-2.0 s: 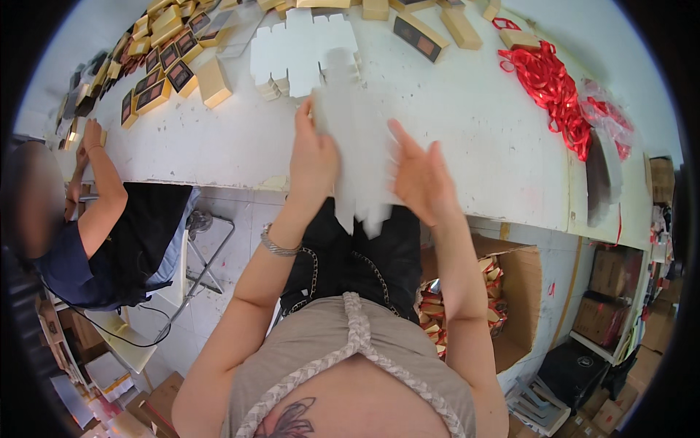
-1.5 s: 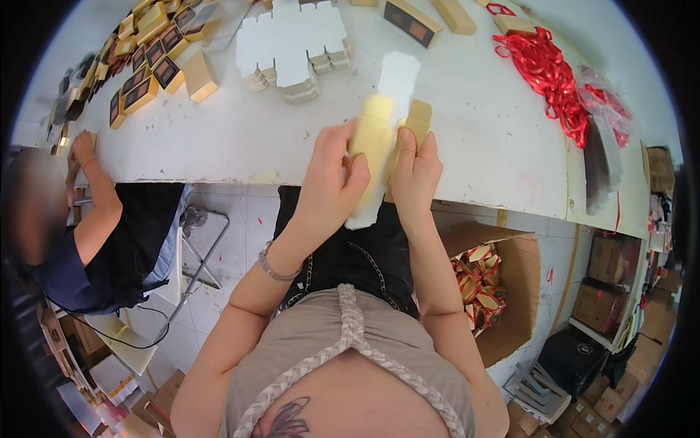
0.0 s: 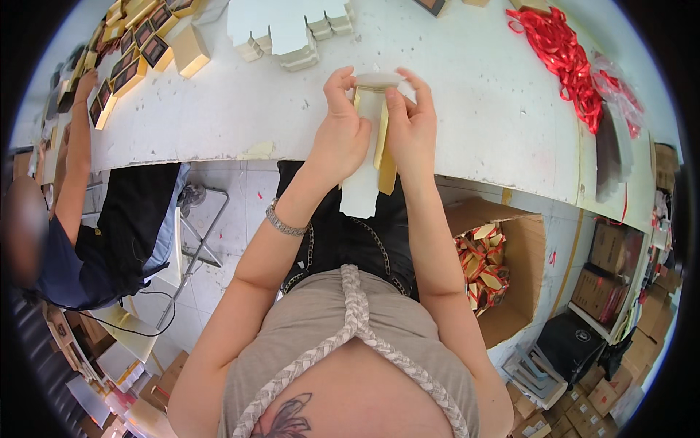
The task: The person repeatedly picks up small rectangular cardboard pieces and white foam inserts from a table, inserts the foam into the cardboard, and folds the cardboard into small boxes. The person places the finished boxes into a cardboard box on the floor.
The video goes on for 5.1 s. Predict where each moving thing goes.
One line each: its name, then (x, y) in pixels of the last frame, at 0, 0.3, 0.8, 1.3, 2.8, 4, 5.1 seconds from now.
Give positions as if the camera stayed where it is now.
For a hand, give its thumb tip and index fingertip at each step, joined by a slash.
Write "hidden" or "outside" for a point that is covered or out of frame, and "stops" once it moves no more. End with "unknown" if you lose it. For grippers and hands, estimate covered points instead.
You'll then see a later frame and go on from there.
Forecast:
gold and white cardboard box blank: (369, 137) (371, 140) (367, 156) (377, 156) (391, 109) (388, 144) (381, 151)
left hand: (354, 122)/(361, 84) (353, 119)/(364, 83) (353, 116)/(373, 95) (359, 98)/(366, 78) (370, 114)/(366, 68) (370, 111)/(381, 93) (369, 120)/(375, 100)
right hand: (394, 92)/(384, 89) (393, 94)/(385, 88) (386, 114)/(392, 108) (387, 112)/(384, 100) (405, 121)/(422, 85) (405, 107)/(402, 90) (404, 120)/(407, 116)

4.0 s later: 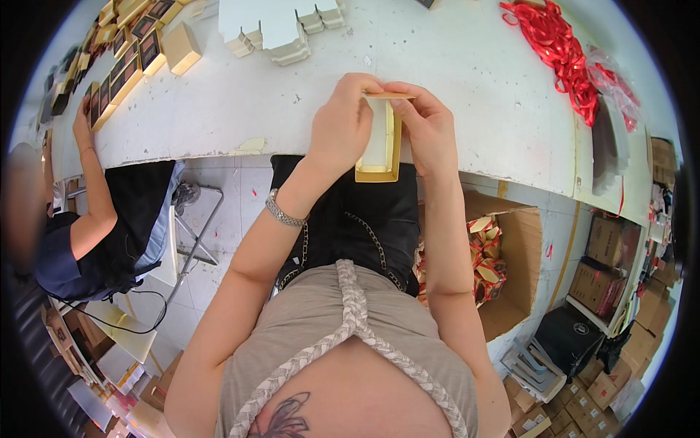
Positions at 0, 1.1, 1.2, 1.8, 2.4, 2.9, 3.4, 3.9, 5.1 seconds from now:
gold and white cardboard box blank: (378, 137) (372, 144) (365, 155) (288, 11) hidden hidden hidden hidden hidden
gold and white cardboard box blank: (278, 13) (278, 13) (278, 13) (293, 2) outside (359, 72) (374, 102) (353, 98) (354, 131)
left hand: (360, 104)/(371, 86) (359, 113)/(364, 92) (365, 107)/(368, 92) (222, 14)/(226, 5) (235, 43)/(223, 34) (313, 69)/(306, 43) (353, 114)/(342, 100) (336, 99)/(329, 59) (349, 100)/(350, 65)
right hand: (395, 99)/(392, 82) (394, 112)/(397, 108) (393, 117)/(390, 108) (369, 53)/(378, 36) outside (403, 95)/(402, 64) (385, 106)/(391, 92) (379, 117)/(388, 93) (387, 92)/(385, 77)

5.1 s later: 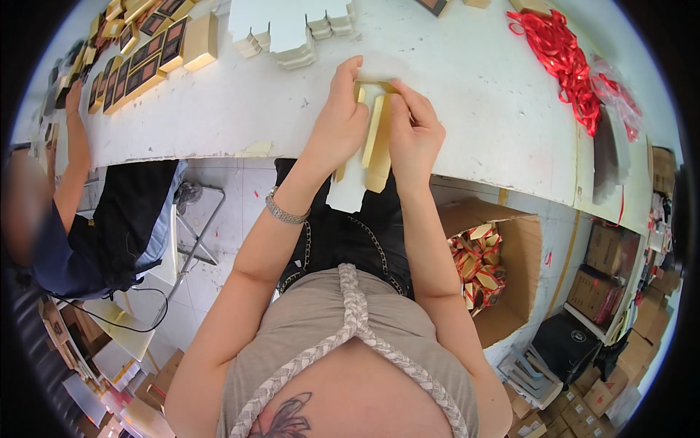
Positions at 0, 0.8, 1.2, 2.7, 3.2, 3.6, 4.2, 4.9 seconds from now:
gold and white cardboard box blank: (362, 137) (360, 147) (366, 151) (358, 119) (366, 135) (374, 144) (366, 162) (361, 159)
left hand: (357, 105)/(359, 70) (359, 107)/(371, 83) (360, 113)/(372, 98) (335, 106)/(343, 73) (350, 124)/(366, 88) (359, 126)/(362, 95) (359, 141)/(382, 108) (358, 112)/(356, 103)
right hand: (395, 99)/(394, 83) (391, 105)/(388, 82) (402, 104)/(390, 87) (376, 140)/(371, 128) (384, 108)/(380, 97) (392, 107)/(394, 93) (382, 129)/(376, 113) (383, 117)/(384, 109)

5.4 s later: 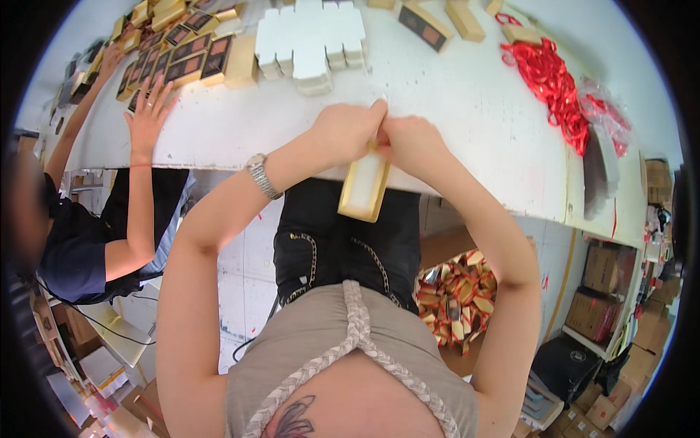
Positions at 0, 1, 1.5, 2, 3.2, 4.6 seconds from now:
gold and white cardboard box blank: (310, 33) (347, 69) (367, 117) (393, 129) (371, 163) (369, 174)
left hand: (361, 127)/(367, 109) (315, 88)/(314, 65) (354, 116)/(339, 97) (369, 154)/(362, 117) (363, 140)/(371, 106) (365, 140)/(383, 120)
right hand: (380, 137)/(384, 129) (401, 100)/(409, 74) (420, 130)/(395, 118) (396, 133)/(399, 119) (397, 125)/(392, 114) (397, 131)/(390, 121)

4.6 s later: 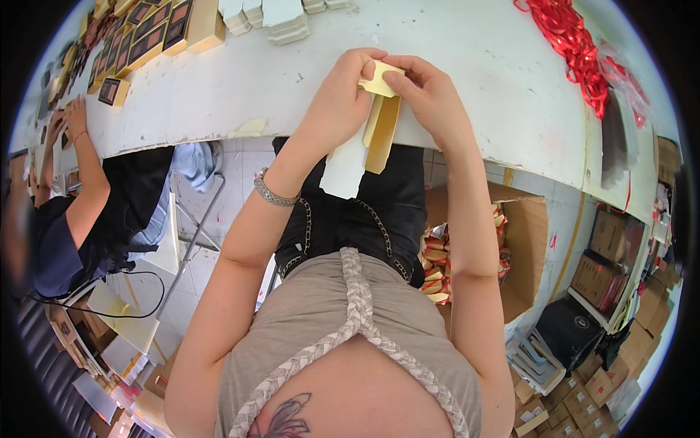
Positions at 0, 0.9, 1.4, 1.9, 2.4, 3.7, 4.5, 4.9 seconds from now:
gold and white cardboard box blank: (363, 129) (366, 68) (374, 69) (373, 108) (373, 111) hidden hidden hidden
gold and white cardboard box blank: (282, 5) (282, 5) (282, 5) (282, 5) (282, 5) (282, 5) (346, 12) (349, 51)
left hand: (358, 89)/(378, 65) (315, 76)/(310, 58) (352, 83)/(350, 32) (358, 95)/(360, 57) (355, 95)/(363, 60) unknown
right hand: (396, 78)/(388, 67) (360, 120)/(352, 87) (385, 69)/(398, 45) (396, 65)/(392, 65) (390, 68)/(389, 66) outside (424, 63)/(404, 63) (392, 103)/(392, 81)

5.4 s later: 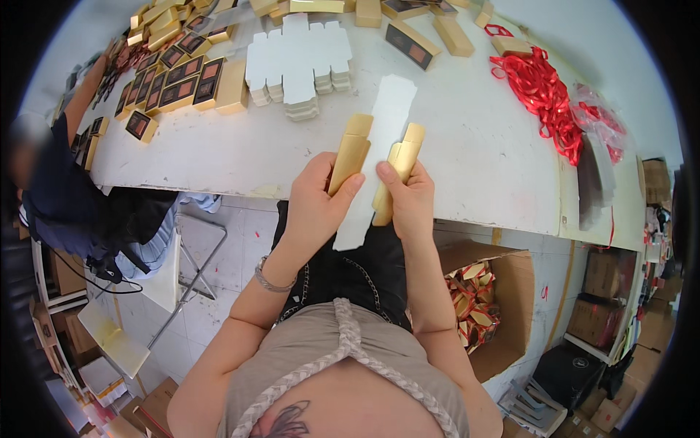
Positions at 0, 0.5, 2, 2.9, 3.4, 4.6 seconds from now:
gold and white cardboard box blank: (376, 164) (384, 157) (358, 197) (362, 140) (361, 154) (364, 185)
left hand: (359, 180)/(346, 158) (359, 183)/(360, 145) (352, 166)/(365, 143) (324, 148)/(319, 132) (338, 159)/(341, 113) (353, 169)/(363, 139)
right hand: (388, 161)/(387, 151) (388, 169)/(394, 149) (382, 147)/(376, 149) (359, 170)/(353, 145) (366, 164)/(389, 127) (380, 167)/(379, 143)

